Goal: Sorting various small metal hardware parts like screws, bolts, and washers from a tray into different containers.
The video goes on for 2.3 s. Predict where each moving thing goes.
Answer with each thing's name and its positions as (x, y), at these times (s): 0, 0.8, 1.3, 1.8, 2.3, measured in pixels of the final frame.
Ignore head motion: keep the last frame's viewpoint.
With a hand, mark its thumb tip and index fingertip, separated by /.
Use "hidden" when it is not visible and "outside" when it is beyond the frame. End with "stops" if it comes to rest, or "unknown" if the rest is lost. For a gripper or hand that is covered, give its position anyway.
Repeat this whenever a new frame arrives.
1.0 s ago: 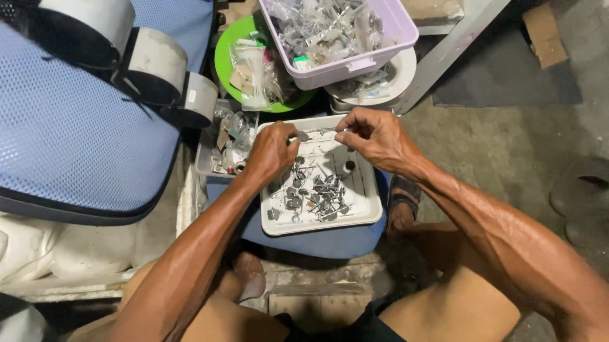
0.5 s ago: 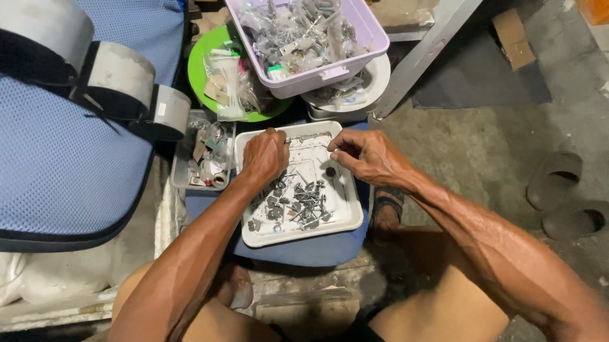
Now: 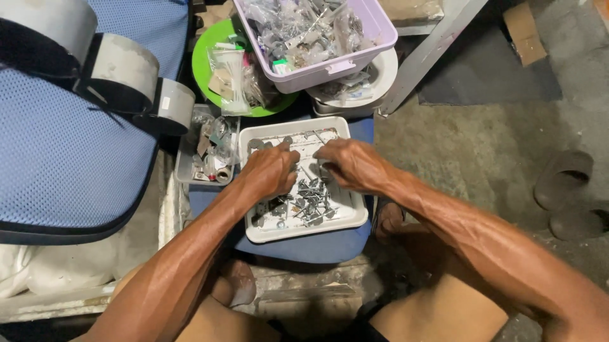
left hand: (290, 176)/(290, 173) (304, 177)/(306, 176) (306, 178)/(307, 183) (311, 161)/(308, 148) (308, 163)/(300, 165)
right hand: (328, 169)/(319, 165) (317, 164)/(315, 167) (321, 165)/(318, 158) (318, 162)/(317, 151) (320, 160)/(319, 153)

